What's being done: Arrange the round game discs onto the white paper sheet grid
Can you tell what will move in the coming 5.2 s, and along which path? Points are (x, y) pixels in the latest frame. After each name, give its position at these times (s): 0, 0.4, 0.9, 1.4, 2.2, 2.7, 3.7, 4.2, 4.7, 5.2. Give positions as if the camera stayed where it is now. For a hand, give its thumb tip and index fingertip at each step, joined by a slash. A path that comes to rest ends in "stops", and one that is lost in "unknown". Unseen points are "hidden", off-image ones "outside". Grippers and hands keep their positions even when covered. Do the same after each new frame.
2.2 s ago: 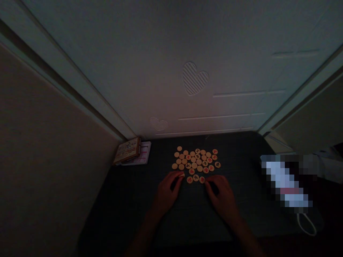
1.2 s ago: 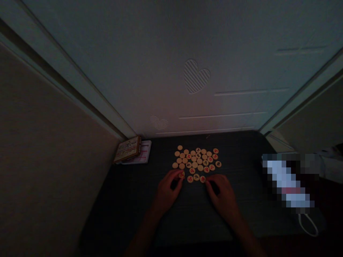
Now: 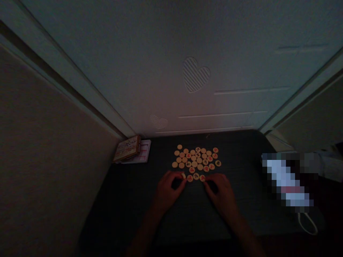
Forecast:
round wooden disc with black character: (175, 164) (175, 164) (175, 164) (175, 164) (175, 164) (175, 164) (175, 164) (175, 169) (176, 170) (190, 183)
left hand: (184, 181)/(182, 179) (184, 181)/(183, 175) (185, 180)/(185, 175) (184, 179)/(186, 176) (180, 185)/(185, 176) (182, 183)/(185, 174) (176, 170)/(177, 164) (177, 173)/(176, 167) (178, 173)/(180, 169) (189, 183)/(189, 179)
right hand: (206, 184)/(205, 181) (211, 183)/(208, 181) (284, 157)/(279, 154) (283, 159)/(278, 156) (217, 182)/(214, 176) (204, 182)/(202, 176) (222, 188)/(218, 184) (220, 188)/(217, 184) (221, 188)/(218, 184) (211, 189)/(207, 184)

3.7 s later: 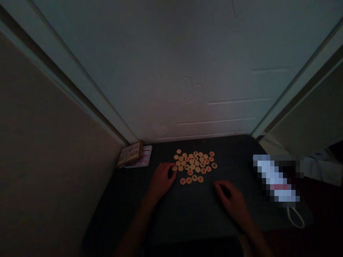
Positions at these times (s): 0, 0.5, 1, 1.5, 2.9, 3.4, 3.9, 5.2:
round wooden disc with black character: (175, 168) (175, 171) (176, 172) (188, 183) (196, 186) (197, 185) (207, 178) hidden
left hand: (175, 172)/(176, 167) (176, 174)/(176, 169) (177, 174)/(179, 171) (188, 183)/(188, 179) (194, 183)/(194, 177) (196, 184)/(195, 179) (188, 184)/(190, 180) (184, 188)/(190, 180)
right hand: (217, 187)/(215, 185) (216, 188)/(214, 185) (217, 188)/(214, 185) (207, 188)/(204, 185) (199, 192)/(199, 190) (200, 192)/(199, 191) (207, 184)/(209, 184) (206, 191)/(199, 186)

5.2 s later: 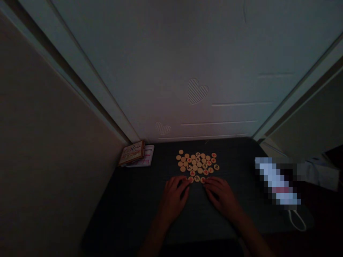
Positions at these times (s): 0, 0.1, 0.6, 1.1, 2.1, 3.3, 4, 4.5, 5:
round wooden disc with black character: (181, 152) (181, 152) (181, 152) (181, 152) hidden hidden (171, 170) (186, 178) (204, 185)
round wooden disc with black character: (178, 157) (178, 157) (178, 157) (178, 157) hidden (175, 168) stops
left hand: (186, 189)/(193, 181) (186, 189)/(193, 181) (186, 189)/(193, 181) (186, 189)/(190, 181) (183, 157)/(186, 154) (171, 172)/(176, 164) (172, 173)/(175, 170) (185, 181)/(190, 179) (204, 186)/(204, 184)
right hand: (208, 192)/(202, 187) (208, 192)/(202, 187) (208, 191)/(202, 186) (212, 187)/(207, 182) (218, 181)/(214, 178) (219, 180)/(215, 177) (219, 180)/(215, 178) (216, 184)/(212, 181) (214, 190)/(210, 185)

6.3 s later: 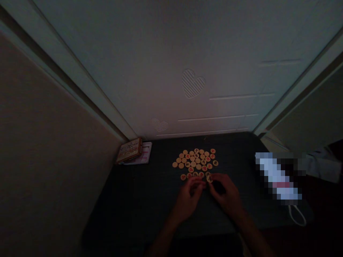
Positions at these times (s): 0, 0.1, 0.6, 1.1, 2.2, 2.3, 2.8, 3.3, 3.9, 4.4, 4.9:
left hand: (203, 186)/(203, 180) (202, 186)/(203, 180) (202, 187)/(204, 186) (202, 188)/(204, 186) (180, 173)/(181, 171) (173, 167)/(174, 164) (175, 168)/(175, 164) (172, 166)/(171, 162) (172, 164)/(171, 161) (169, 164)/(173, 162) (173, 165)/(173, 164)
right hand: (211, 185)/(210, 180) (214, 182)/(213, 176) (216, 180)/(215, 174) (212, 181)/(213, 175) (216, 179)/(213, 174) (216, 179)/(213, 174) (218, 177)/(216, 173) stops

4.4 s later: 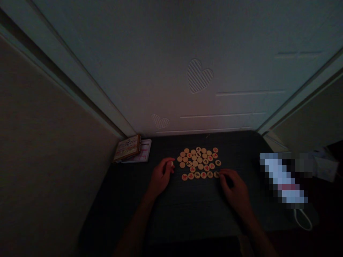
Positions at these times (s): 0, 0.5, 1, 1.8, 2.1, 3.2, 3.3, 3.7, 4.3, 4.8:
round wooden disc with black character: (171, 163) (172, 165) (174, 164) (174, 167) (176, 166) (175, 166) (176, 166) (176, 166) (177, 169) (177, 171)
round wooden game disc: (209, 153) (209, 153) (209, 153) (208, 152) (209, 152) (217, 139) (221, 137) (222, 138) (215, 144) (223, 172)
left hand: (170, 163)/(174, 160) (174, 164)/(174, 163) (175, 166)/(175, 162) (174, 169)/(176, 166) (175, 168)/(174, 164) (175, 167)/(175, 163) (175, 167)/(175, 163) (176, 167)/(176, 163) (178, 169)/(177, 167) (178, 171)/(178, 170)
right hand: (221, 176)/(219, 173) (221, 176)/(220, 173) (219, 162)/(217, 158) (208, 153)/(206, 153) (208, 151)/(208, 151) (218, 140)/(218, 133) (223, 138)/(223, 131) (224, 138)/(226, 135) (215, 144)/(216, 142) (225, 171)/(223, 170)

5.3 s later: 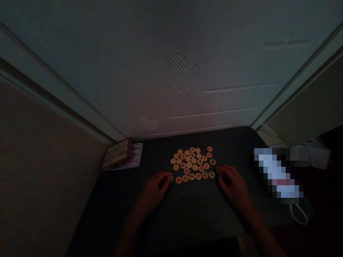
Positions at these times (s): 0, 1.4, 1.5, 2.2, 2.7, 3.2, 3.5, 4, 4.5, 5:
round wooden game disc: (176, 167) (176, 167) (176, 167) (170, 160) (160, 156) (159, 156) (162, 156) (167, 160) (167, 157) (170, 159)
left hand: (172, 179)/(174, 177) (177, 170)/(178, 165) (177, 170)/(177, 165) (171, 162)/(170, 159) (163, 158)/(162, 154) (158, 154)/(159, 154) (162, 155)/(163, 154) (170, 159)/(170, 156) (168, 158)/(166, 156) (171, 162)/(169, 156)
right hand: (220, 177)/(216, 170) (222, 173)/(219, 169) stops

